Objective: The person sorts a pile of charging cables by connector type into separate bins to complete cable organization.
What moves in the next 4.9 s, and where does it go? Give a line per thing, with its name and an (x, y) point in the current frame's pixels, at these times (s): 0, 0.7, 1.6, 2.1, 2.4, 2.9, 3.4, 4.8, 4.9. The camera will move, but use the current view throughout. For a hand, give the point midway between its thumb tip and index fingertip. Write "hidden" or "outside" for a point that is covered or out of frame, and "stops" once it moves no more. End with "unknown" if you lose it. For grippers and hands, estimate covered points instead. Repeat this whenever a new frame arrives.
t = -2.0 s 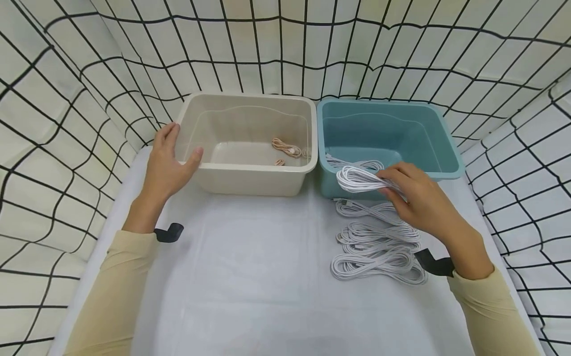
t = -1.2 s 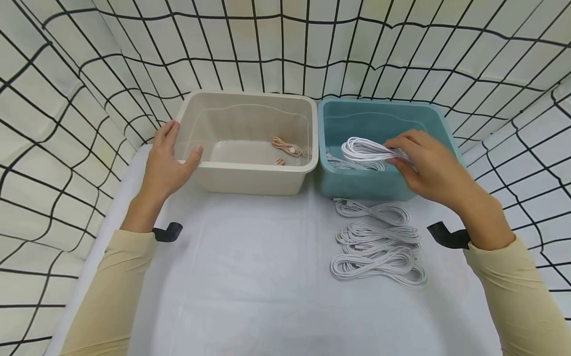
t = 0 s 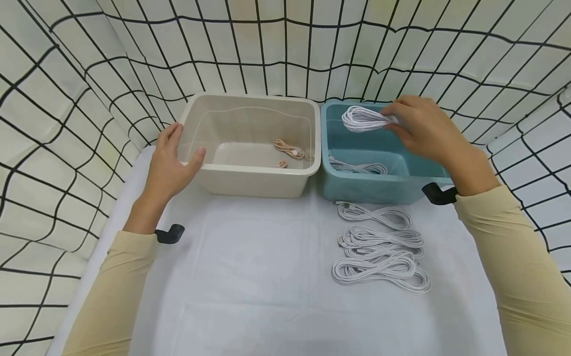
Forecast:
coiled white cable: (375, 120) (359, 161) stops
coiled white cable: (375, 266) (375, 266) (375, 266) (375, 266) (375, 266) (370, 264) (371, 265) (377, 254) (377, 252)
right hand: (372, 120) (365, 164) (361, 238) (360, 265) (360, 268) (358, 265) (359, 266) (369, 258) (370, 257)

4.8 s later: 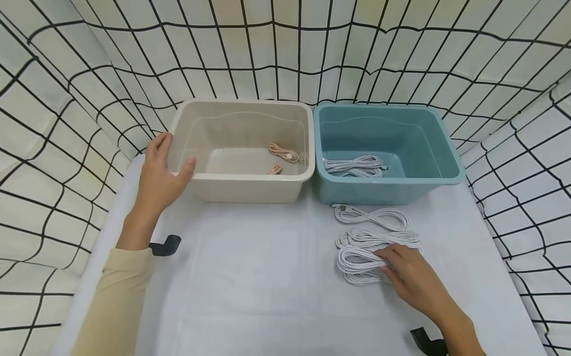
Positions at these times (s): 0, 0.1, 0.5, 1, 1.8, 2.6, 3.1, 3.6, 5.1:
coiled white cable: (373, 260) (373, 258) (375, 250) (374, 242) (379, 220) (396, 199) (399, 163) (384, 134) (353, 153)
right hand: (366, 261) (367, 260) (371, 253) (371, 245) (377, 223) (396, 202) (396, 167) (381, 135) (373, 219)

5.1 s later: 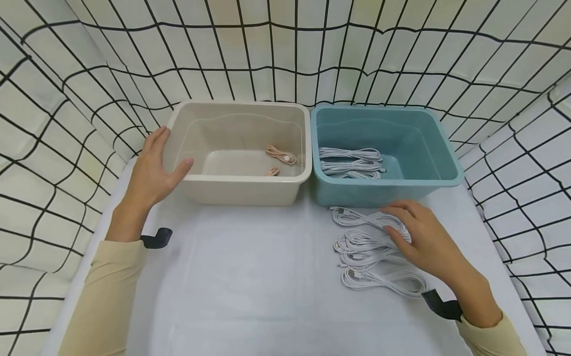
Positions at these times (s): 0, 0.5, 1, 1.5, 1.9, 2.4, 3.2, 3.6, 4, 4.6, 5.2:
coiled white cable: (383, 281) (383, 281) (383, 281) (383, 281) (368, 286) (367, 290) (367, 290) (369, 282) (372, 271) (375, 244) (378, 208)
right hand: (371, 222) (365, 262) (361, 273) (357, 281) (356, 284) (356, 287) (359, 288) (357, 280) (360, 269) (368, 241) (376, 208)

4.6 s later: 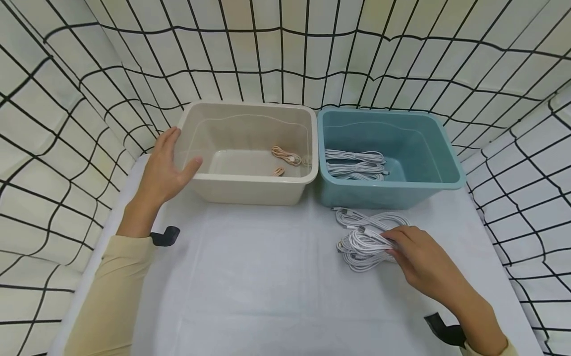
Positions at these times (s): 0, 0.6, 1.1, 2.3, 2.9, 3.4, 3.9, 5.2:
coiled white cable: (380, 242) (382, 208) (389, 177) (381, 135) (367, 171) stops
right hand: (371, 241) (380, 208) (384, 180) (375, 136) (374, 151) (378, 175) (379, 204) (367, 240)

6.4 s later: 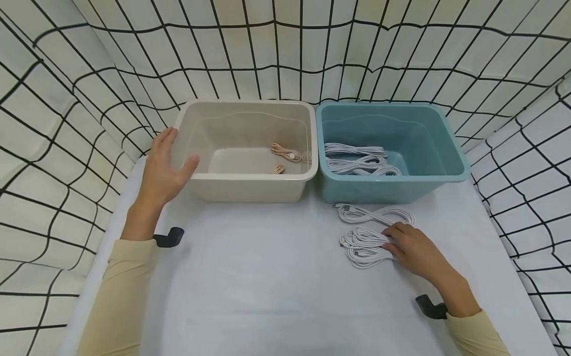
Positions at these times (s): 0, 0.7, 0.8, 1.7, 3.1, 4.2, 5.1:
loosely coiled white cable: (377, 238) (377, 238) (377, 239) (381, 231) (384, 198) (390, 127) (363, 158)
right hand: (370, 240) (371, 239) (371, 238) (377, 235) (387, 204) (390, 130) (377, 127)

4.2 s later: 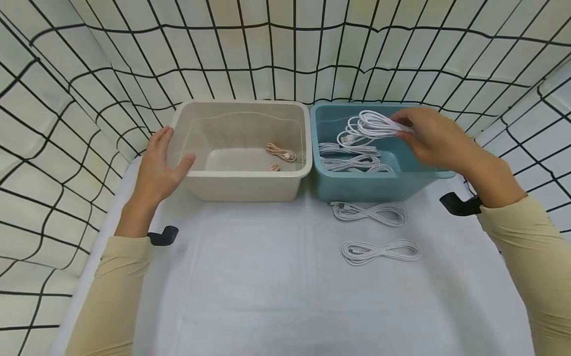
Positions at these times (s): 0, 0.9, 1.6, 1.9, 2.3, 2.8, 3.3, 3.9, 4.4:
loosely coiled white cable: (382, 126) (357, 157) stops
right hand: (382, 128) (369, 125) (379, 180) (373, 212) (365, 241) (362, 250) stops

